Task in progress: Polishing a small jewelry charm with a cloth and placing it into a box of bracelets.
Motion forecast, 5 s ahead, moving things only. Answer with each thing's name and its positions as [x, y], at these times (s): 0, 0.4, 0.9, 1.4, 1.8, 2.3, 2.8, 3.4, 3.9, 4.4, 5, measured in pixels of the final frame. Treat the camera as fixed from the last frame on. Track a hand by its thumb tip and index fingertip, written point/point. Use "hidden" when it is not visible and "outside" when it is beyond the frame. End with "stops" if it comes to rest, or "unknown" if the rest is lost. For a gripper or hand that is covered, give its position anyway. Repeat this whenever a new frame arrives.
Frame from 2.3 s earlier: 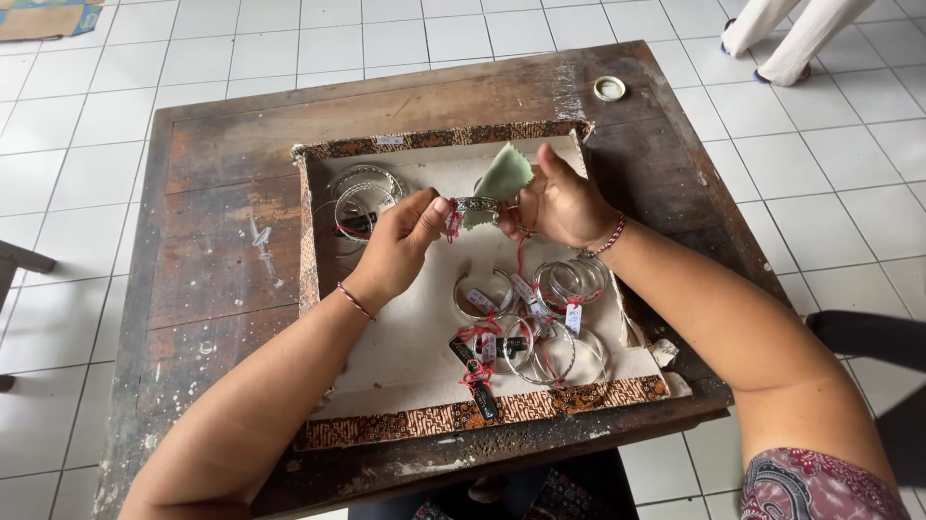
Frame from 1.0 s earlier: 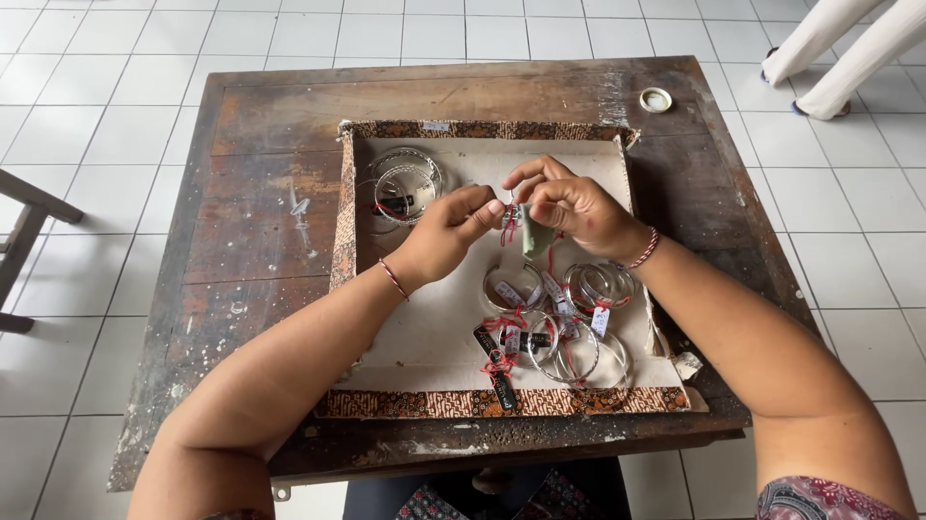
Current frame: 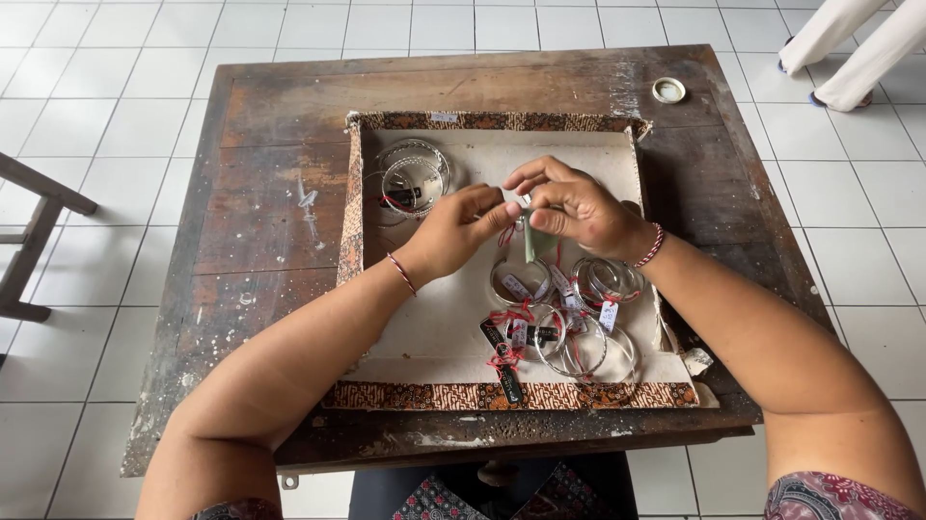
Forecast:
green polishing cloth: [532, 233] [545, 227] [548, 220] [553, 216] [548, 219] [546, 216] [551, 218] [552, 216] [552, 216] [552, 217] [541, 228]
left hand: [515, 209]/[496, 226] [503, 201]/[498, 218] [501, 193]/[498, 217] [501, 185]/[502, 212] [504, 192]/[499, 218] [496, 185]/[498, 209] [503, 192]/[491, 222] [498, 188]/[488, 221] [499, 187]/[492, 219] [502, 191]/[490, 223] [510, 207]/[498, 226]
right hand: [530, 217]/[538, 230] [544, 209]/[547, 223] [546, 202]/[548, 217] [550, 193]/[550, 213] [543, 204]/[547, 217] [545, 205]/[544, 217] [550, 206]/[549, 222] [552, 192]/[548, 217] [553, 194]/[553, 214] [551, 201]/[554, 219] [533, 213]/[544, 228]

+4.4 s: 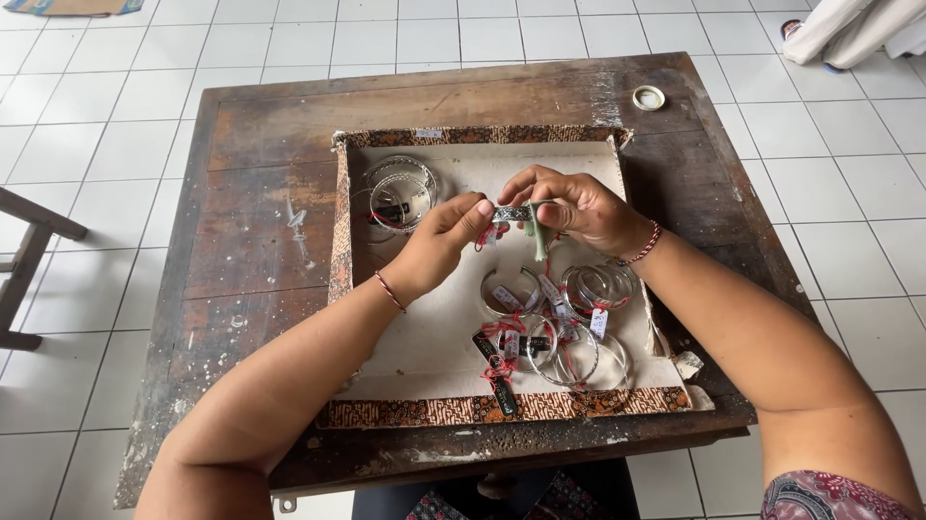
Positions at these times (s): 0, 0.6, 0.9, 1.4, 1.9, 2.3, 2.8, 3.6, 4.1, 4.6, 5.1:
engraved silver cuff bracelet with tags: [512, 214] [511, 220] [505, 217] [509, 228] [505, 232] [508, 230] [502, 211] stops
green polishing cloth: [540, 228] [529, 239] [533, 226] [528, 238] [524, 243] [526, 239] [535, 222] [526, 231] [524, 231] stops
left hand: [490, 204]/[479, 236] [498, 219]/[488, 238] [488, 204]/[491, 230] [500, 218]/[489, 243] [501, 218]/[489, 237] [500, 221]/[488, 235] [471, 188]/[496, 197] [503, 216]/[506, 199] stops
right hand: [537, 213]/[542, 230] [521, 225]/[533, 239] [533, 213]/[535, 227] [514, 233]/[533, 239] [512, 236]/[532, 244] [514, 238]/[527, 242] [527, 215]/[533, 226] [511, 224]/[520, 231] [513, 223]/[525, 234] [514, 221]/[534, 233] [515, 221]/[533, 235]

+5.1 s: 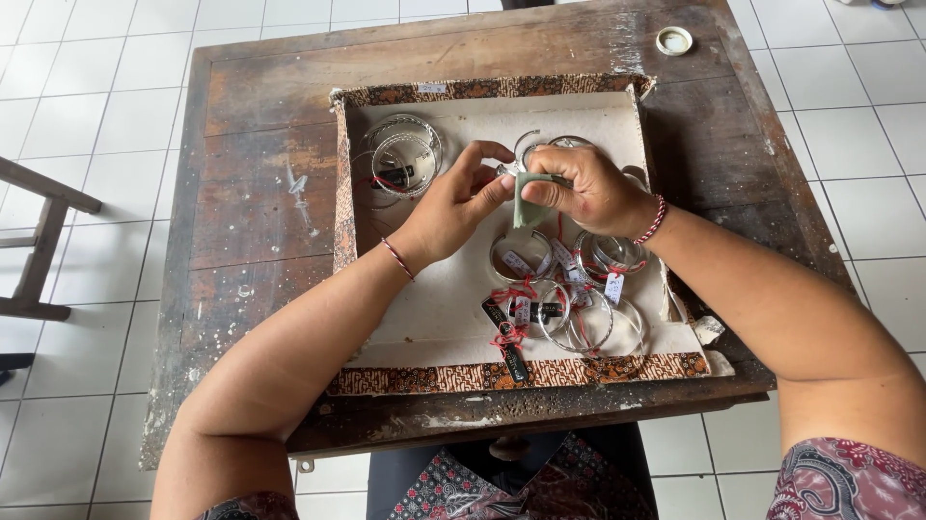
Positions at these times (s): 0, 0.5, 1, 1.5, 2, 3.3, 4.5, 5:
left hand: [511, 179]/[509, 161] [513, 181]/[513, 166] [512, 180]/[512, 165] [512, 175]/[514, 165] [505, 172]/[510, 160] [508, 166]/[519, 157] [494, 156]/[502, 148] [509, 172]/[498, 151]
right hand: [525, 182]/[544, 197] [528, 179]/[541, 195] [526, 185]/[535, 198] [521, 190]/[531, 200] [521, 189]/[524, 194] [527, 186]/[539, 194] [529, 181]/[538, 191] [519, 206]/[526, 199]

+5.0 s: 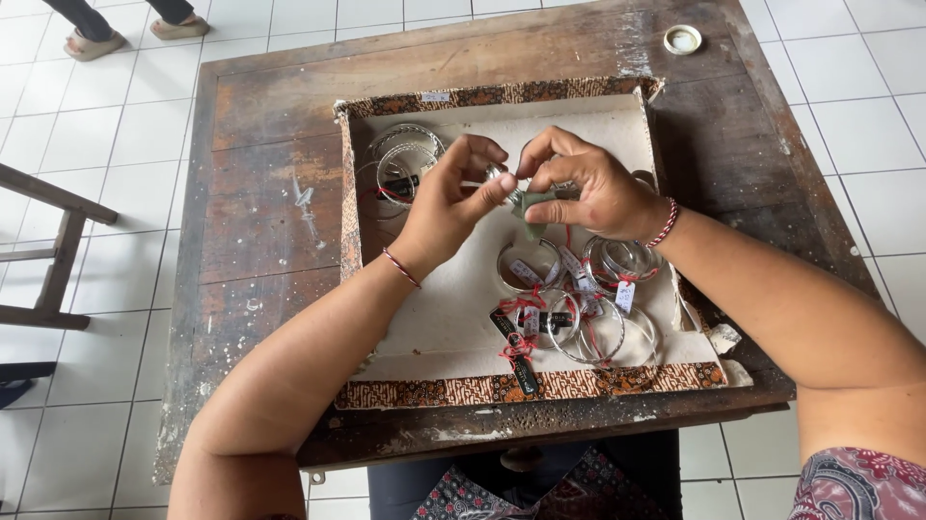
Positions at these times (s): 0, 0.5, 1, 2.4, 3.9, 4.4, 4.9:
green polishing cloth: [535, 208] [537, 196] [546, 186] [545, 178] [546, 182] stops
left hand: [514, 181]/[503, 158] [507, 170]/[508, 161] [509, 175]/[516, 158] [497, 175]/[508, 166] [513, 182]/[518, 168] stops
right hand: [525, 214]/[533, 206] [523, 194]/[538, 204] [525, 188]/[525, 187] [533, 181]/[548, 193] [524, 192]/[546, 191] [523, 186]/[536, 183] [518, 189]/[537, 193]

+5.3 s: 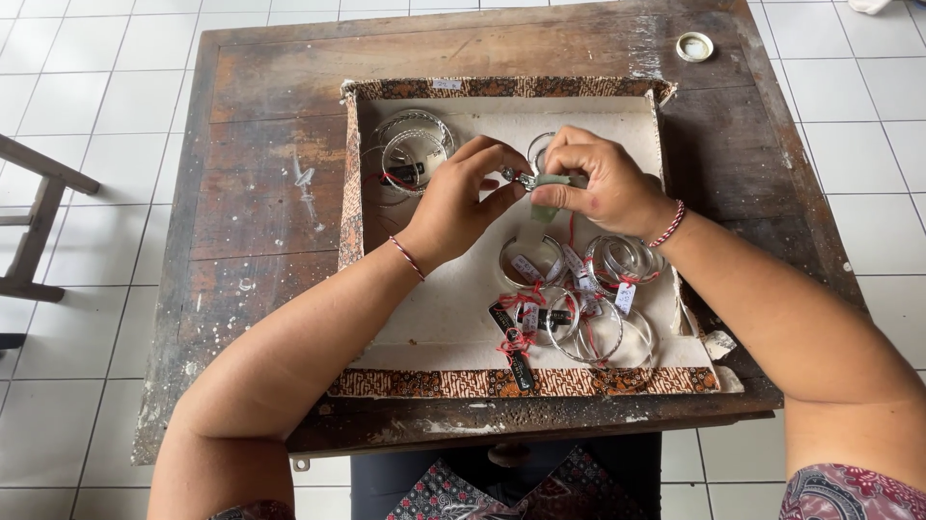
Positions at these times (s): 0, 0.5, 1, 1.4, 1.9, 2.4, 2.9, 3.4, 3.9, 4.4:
green polishing cloth: [548, 194] [549, 201] [546, 202] [551, 191] [551, 191] [556, 186] [566, 196] stops
left hand: [524, 188]/[528, 170] [528, 195]/[531, 178] [528, 195]/[533, 176] [525, 188]/[528, 167] [525, 189]/[524, 172] [526, 184]/[525, 168] [522, 183]/[519, 175] [528, 194]/[527, 187] [523, 188]/[530, 180] [527, 195]/[529, 189]
right hand: [529, 192]/[548, 191] [529, 199]/[558, 205] [530, 193]/[553, 203] [532, 201]/[553, 197] [533, 199]/[552, 196] [536, 198]/[550, 191] [561, 185]/[565, 198] [557, 187]/[565, 207] [562, 180]/[572, 202] [557, 190]/[561, 205]

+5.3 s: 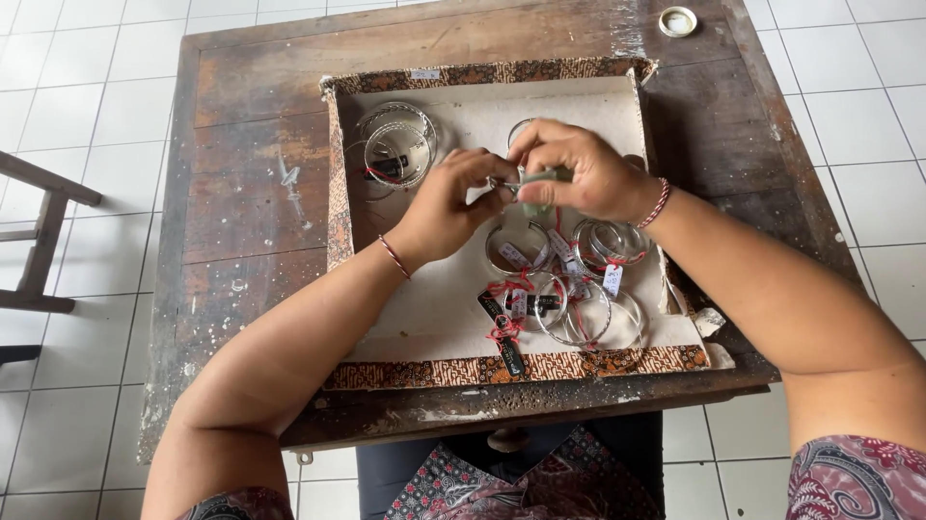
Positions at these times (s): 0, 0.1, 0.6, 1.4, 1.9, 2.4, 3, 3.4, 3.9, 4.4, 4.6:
engraved silver cuff bracelet with tags: [512, 185] [513, 184] [514, 171] [508, 169] [504, 171] [524, 180] [507, 159] [496, 150] [519, 176] stops
green polishing cloth: [540, 191] [538, 191] [543, 167] [531, 184] [527, 183] [542, 150] [567, 118] [528, 138] [536, 156] [520, 158] [523, 154]
left hand: [516, 197]/[515, 185] [509, 191]/[513, 182] [511, 181]/[513, 162] [504, 164]/[510, 153] [505, 170]/[512, 156] [517, 185]/[516, 181] [493, 164]/[497, 174] [487, 160]/[497, 170] [522, 198]/[512, 133] [523, 204]/[507, 125] [522, 193]/[518, 141]
right hand: [519, 189]/[539, 198] [525, 187]/[540, 197] [530, 165]/[545, 170] [521, 184]/[529, 190] [518, 177]/[520, 188] [538, 118]/[544, 155] [575, 99]/[563, 97] [530, 142]/[532, 148] [525, 154]/[518, 146] [520, 178]/[523, 146] [526, 155]/[530, 141]

